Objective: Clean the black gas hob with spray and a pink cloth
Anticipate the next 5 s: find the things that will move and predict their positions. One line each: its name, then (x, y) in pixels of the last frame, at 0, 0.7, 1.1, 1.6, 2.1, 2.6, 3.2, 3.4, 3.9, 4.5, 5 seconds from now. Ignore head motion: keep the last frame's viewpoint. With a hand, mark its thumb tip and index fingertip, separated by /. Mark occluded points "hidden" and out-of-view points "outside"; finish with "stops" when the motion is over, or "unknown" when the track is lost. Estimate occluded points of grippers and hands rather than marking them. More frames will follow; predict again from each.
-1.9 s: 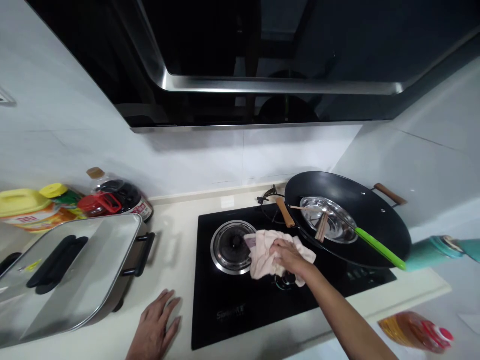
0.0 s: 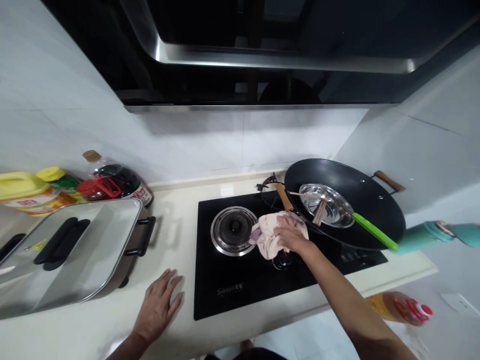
pink cloth: (277, 234) (295, 242) (291, 231) (332, 260) (336, 267) (254, 297) (317, 276) (302, 284) (281, 264) (298, 286) (310, 270)
right hand: (280, 245)/(275, 239) (298, 263)/(295, 261) (286, 237)/(287, 236) (330, 262)/(328, 258) (328, 264)/(330, 257) (240, 306)/(246, 295) (316, 276)/(314, 260) (285, 279)/(292, 266) (278, 273)/(281, 256) (303, 292)/(302, 274) (301, 269)/(300, 252)

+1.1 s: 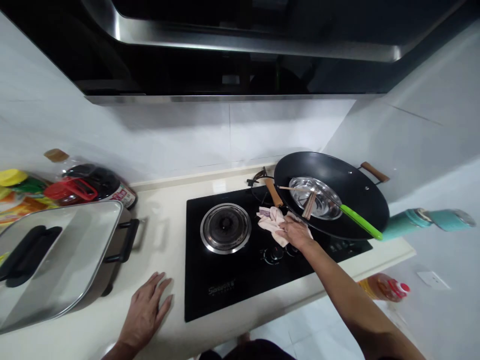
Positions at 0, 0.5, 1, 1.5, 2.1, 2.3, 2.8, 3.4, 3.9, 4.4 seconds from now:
pink cloth: (282, 226) (321, 252) (325, 257) (246, 294) (307, 268) (293, 276) (272, 260) (289, 280) (300, 263) (307, 266)
right hand: (277, 232)/(278, 230) (320, 253)/(318, 249) (318, 256)/(319, 248) (232, 304)/(238, 292) (306, 268)/(304, 253) (277, 273)/(284, 259) (269, 269)/(272, 251) (293, 285)/(293, 267) (291, 262)/(291, 246) (304, 251)/(304, 237)

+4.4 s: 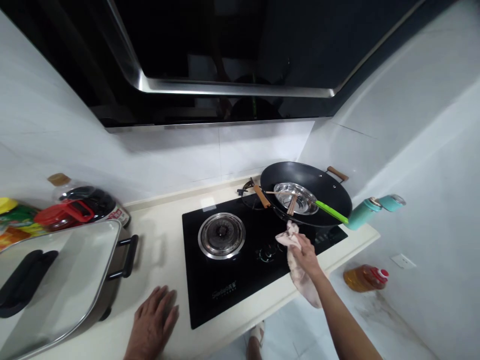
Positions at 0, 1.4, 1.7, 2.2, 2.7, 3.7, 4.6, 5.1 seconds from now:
pink cloth: (299, 259) (286, 278) (278, 255) (272, 250) (251, 251) (229, 282) (265, 231) (281, 229)
right hand: (295, 245)/(293, 234) (280, 247)/(276, 241) (268, 236)/(266, 235) (246, 246)/(243, 241) (223, 258)/(226, 259) (237, 267)/(236, 255) (268, 233)/(267, 228) (292, 229)/(290, 231)

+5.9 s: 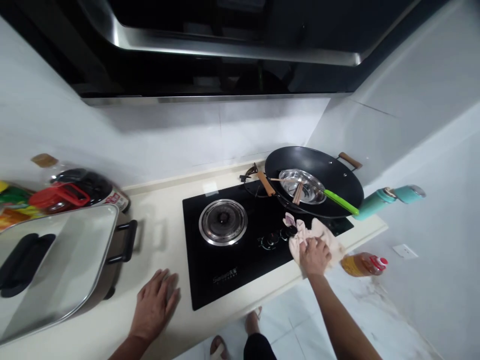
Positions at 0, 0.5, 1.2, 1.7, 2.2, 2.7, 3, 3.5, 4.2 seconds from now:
pink cloth: (312, 245) (228, 291) (242, 265) (203, 305) (239, 291) (288, 267) (240, 291) (245, 241) hidden
right hand: (304, 242)/(308, 241) (213, 302)/(218, 286) (242, 252)/(245, 245) (199, 298)/(197, 280) (239, 288)/(240, 273) (286, 257)/(294, 250) (246, 284)/(244, 272) (247, 231)/(251, 216) unknown

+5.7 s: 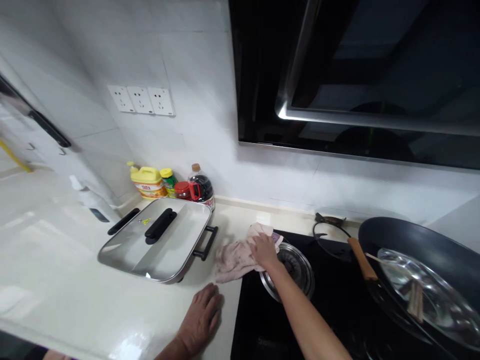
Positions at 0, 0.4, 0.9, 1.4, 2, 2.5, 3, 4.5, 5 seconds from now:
pink cloth: (246, 254) (241, 259) (265, 335) (245, 298) (286, 336) (310, 309) (303, 265) (278, 307) (310, 296)
right hand: (250, 245)/(250, 241) (236, 260)/(250, 246) (267, 340)/(272, 316) (245, 288)/(253, 265) (296, 294)/(303, 288) (296, 249)/(295, 251) (264, 256)/(260, 255) (284, 324)/(276, 300) (315, 293)/(322, 278)

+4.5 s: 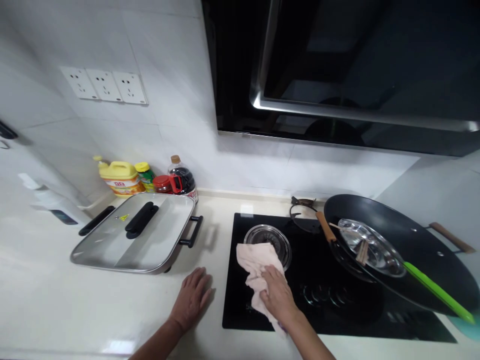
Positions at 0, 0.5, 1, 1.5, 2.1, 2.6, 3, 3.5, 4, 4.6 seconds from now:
pink cloth: (261, 279) (287, 265) (259, 291) (286, 300) (277, 312) (253, 339) (223, 313) (210, 322) (207, 338) (215, 323)
left hand: (209, 289)/(209, 278) (210, 290)/(210, 278) (211, 289)/(210, 277) (210, 287)/(211, 276) (210, 288)/(211, 278) (206, 304)/(209, 289) (209, 298)/(214, 266) (182, 353)/(191, 344) outside (190, 330)/(199, 320)
right hand: (266, 292)/(260, 274) (291, 262)/(296, 250) (248, 304)/(252, 283) (278, 306)/(277, 285) (289, 285)/(293, 271) (261, 306)/(261, 300) (227, 295)/(228, 290) (234, 349)/(232, 333) outside (241, 340)/(248, 329)

